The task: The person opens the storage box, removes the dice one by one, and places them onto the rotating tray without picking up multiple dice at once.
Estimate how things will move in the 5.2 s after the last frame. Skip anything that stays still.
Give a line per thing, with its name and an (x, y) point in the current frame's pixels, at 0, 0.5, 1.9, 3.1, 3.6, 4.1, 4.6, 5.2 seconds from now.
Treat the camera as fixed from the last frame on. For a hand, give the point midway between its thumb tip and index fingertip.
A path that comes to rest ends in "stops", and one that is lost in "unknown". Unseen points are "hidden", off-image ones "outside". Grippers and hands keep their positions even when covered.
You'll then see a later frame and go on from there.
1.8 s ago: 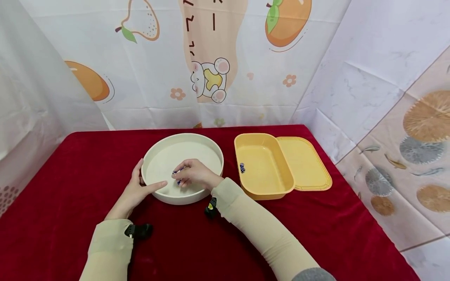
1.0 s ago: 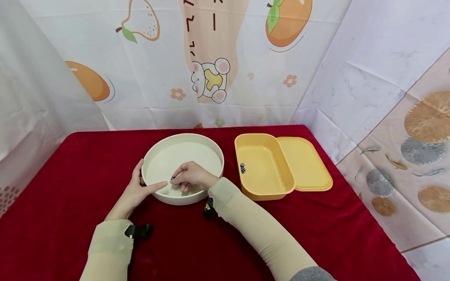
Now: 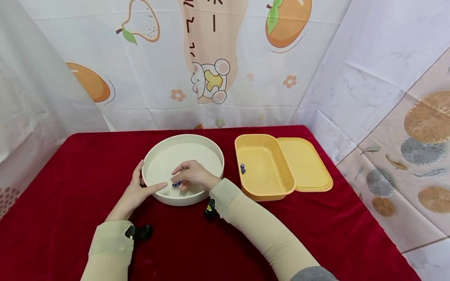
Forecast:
right hand: (168, 179) (171, 173) (210, 151) (240, 143) (244, 145) (242, 151) (240, 162) (240, 167)

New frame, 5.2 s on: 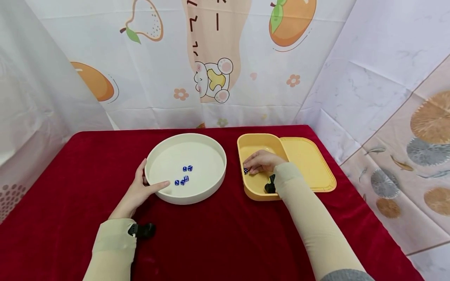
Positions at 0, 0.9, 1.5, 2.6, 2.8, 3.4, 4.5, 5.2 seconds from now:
blue die with white pips: (245, 166) (245, 167) (245, 166) (251, 145) (249, 143) (237, 139) (212, 151) (202, 161)
right hand: (243, 167) (243, 167) (242, 164) (248, 143) (247, 139) (236, 133) (209, 150) (198, 161)

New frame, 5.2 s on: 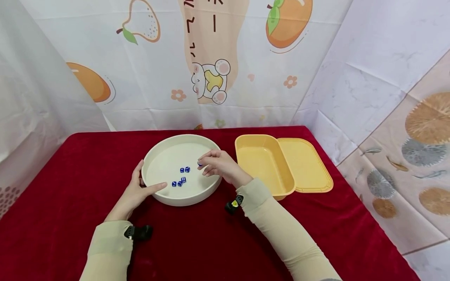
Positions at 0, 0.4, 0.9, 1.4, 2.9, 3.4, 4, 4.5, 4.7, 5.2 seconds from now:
blue die with white pips: (200, 162) (195, 167) (191, 170) (190, 175) stops
right hand: (196, 163) (191, 167) (186, 169) (185, 176) (186, 169) (193, 168) (210, 168) (224, 165) (231, 163) (240, 160)

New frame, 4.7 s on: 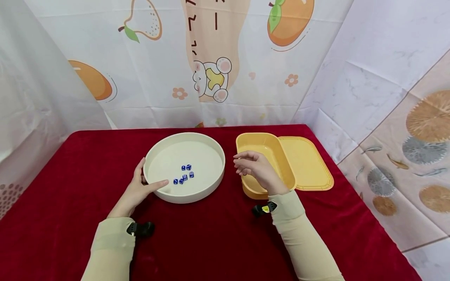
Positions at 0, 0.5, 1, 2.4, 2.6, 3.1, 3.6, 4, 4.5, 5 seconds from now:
blue die with white pips: hidden (245, 173) (245, 173) (245, 173) (245, 173) (246, 172) (246, 163) (242, 154) (227, 150) (214, 144)
right hand: (232, 161) (241, 158) (245, 160) (242, 177) (242, 178) (243, 176) (242, 165) (241, 154) (224, 152) (211, 145)

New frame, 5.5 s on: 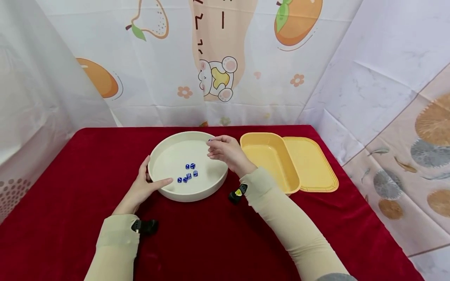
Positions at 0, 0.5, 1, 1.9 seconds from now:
blue die with white pips: (210, 141) (202, 151) (197, 156) (198, 159)
right hand: (205, 142) (198, 151) (193, 156) (193, 162)

